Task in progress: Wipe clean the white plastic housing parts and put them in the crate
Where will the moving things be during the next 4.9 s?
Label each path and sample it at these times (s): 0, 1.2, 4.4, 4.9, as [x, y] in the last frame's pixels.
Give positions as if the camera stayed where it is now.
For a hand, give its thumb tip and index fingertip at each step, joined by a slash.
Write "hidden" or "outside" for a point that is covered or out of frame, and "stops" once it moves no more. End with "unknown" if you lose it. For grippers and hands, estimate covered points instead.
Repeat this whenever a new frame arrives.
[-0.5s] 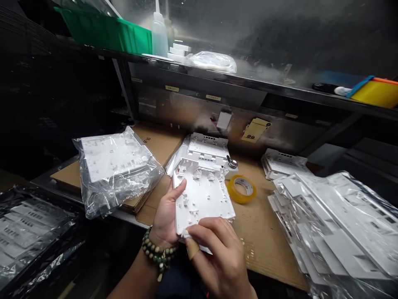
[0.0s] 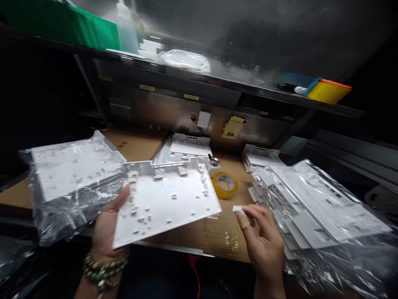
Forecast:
white plastic housing: [167, 202] [174, 222] outside hidden
small white wiping pad: [238, 209] [233, 189] hidden hidden
left hand: [132, 189]/[147, 179] [147, 209]/[151, 200] outside unknown
right hand: [239, 215]/[238, 211] [237, 194]/[235, 188] unknown

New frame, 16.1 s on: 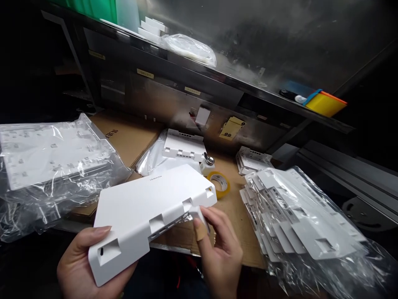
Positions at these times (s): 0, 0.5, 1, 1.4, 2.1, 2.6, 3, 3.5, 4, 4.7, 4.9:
white plastic housing: hidden hidden [173, 210] [171, 207] [172, 208] [172, 209] [170, 208] [166, 208] [160, 196] [171, 221] [173, 222]
small white wiping pad: [199, 216] [200, 221] [219, 220] [193, 235] [171, 245] [235, 221] [236, 227] [221, 221] [169, 286] [240, 216] [242, 218]
right hand: [196, 223]/[197, 213] [198, 221]/[196, 216] [218, 223]/[222, 215] [185, 232]/[187, 223] [162, 240]/[163, 236] [228, 221]/[234, 219] [234, 227]/[242, 224] [214, 229]/[222, 222] [161, 273]/[153, 274] [241, 216]/[228, 214] [242, 217]/[229, 215]

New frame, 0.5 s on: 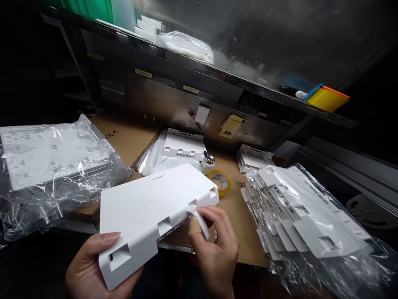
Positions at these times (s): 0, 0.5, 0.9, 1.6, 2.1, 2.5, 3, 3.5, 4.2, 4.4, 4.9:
white plastic housing: hidden [173, 209] [170, 206] [171, 207] [172, 208] [170, 206] [165, 207] [159, 194] [170, 220] [172, 221] [177, 215]
small white wiping pad: [199, 219] [219, 218] [192, 234] [170, 243] [234, 219] [236, 226] [221, 220] [166, 284] [240, 214] [242, 216] [236, 215]
right hand: [197, 219]/[195, 214] [218, 221]/[221, 214] [184, 230]/[186, 221] [161, 239]/[161, 234] [227, 219]/[233, 217] [233, 225]/[242, 222] [213, 227]/[221, 220] [159, 271]/[151, 272] [240, 214]/[228, 213] [242, 215]/[229, 213] [238, 217]/[230, 213]

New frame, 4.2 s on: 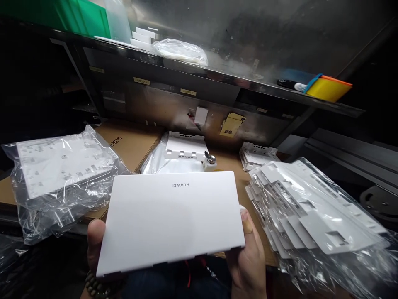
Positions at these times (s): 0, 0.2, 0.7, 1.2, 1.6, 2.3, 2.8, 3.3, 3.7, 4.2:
white plastic housing: [173, 220] [174, 221] [180, 216] [172, 217] [182, 217] [174, 191] [174, 194] [175, 194] [173, 193] [168, 195]
small white wiping pad: [242, 212] [244, 213] [238, 213] [248, 214] [244, 215] [215, 155] [215, 154] [193, 188] [186, 191] [172, 196]
left hand: [89, 219]/[121, 201] [91, 222]/[117, 212] [142, 193]/[150, 188] [142, 218]/[147, 215] [155, 225]/[161, 221] [167, 208]/[169, 197] [168, 211]/[171, 198] [168, 212]/[174, 200] [167, 209]/[173, 198] [158, 212]/[165, 203]
right hand: [242, 211]/[230, 211] [243, 212]/[232, 211] [240, 214]/[232, 211] [250, 209]/[244, 207] [247, 210]/[241, 209] [214, 153]/[217, 154] [215, 155]/[213, 157] [188, 188]/[186, 189] [185, 189]/[182, 190] [180, 193]/[176, 193]

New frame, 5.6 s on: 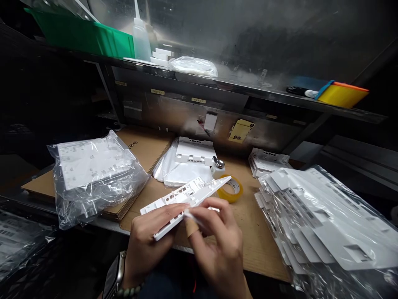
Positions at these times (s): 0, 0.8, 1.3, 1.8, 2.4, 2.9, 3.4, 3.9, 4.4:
white plastic housing: [185, 201] [185, 199] [188, 197] [186, 192] [182, 193] [169, 194] [177, 195] [171, 218] [173, 218]
small white wiping pad: [194, 216] [226, 194] [246, 195] [193, 228] [168, 238] [229, 207] [229, 208] [230, 183] [226, 182]
left hand: [177, 220]/[190, 209] [177, 215]/[187, 205] [178, 205]/[171, 176] [165, 181]/[178, 177] [163, 180]/[173, 172] [131, 179]/[150, 165] [144, 182]/[162, 170] [138, 200]/[153, 184] [147, 203]/[155, 185]
right hand: [194, 219]/[189, 212] [218, 192]/[216, 190] [218, 198]/[215, 197] [191, 230]/[189, 223] [175, 237]/[169, 231] [233, 214]/[229, 207] [232, 216]/[230, 210] [234, 188]/[232, 183] [222, 183]/[220, 180]

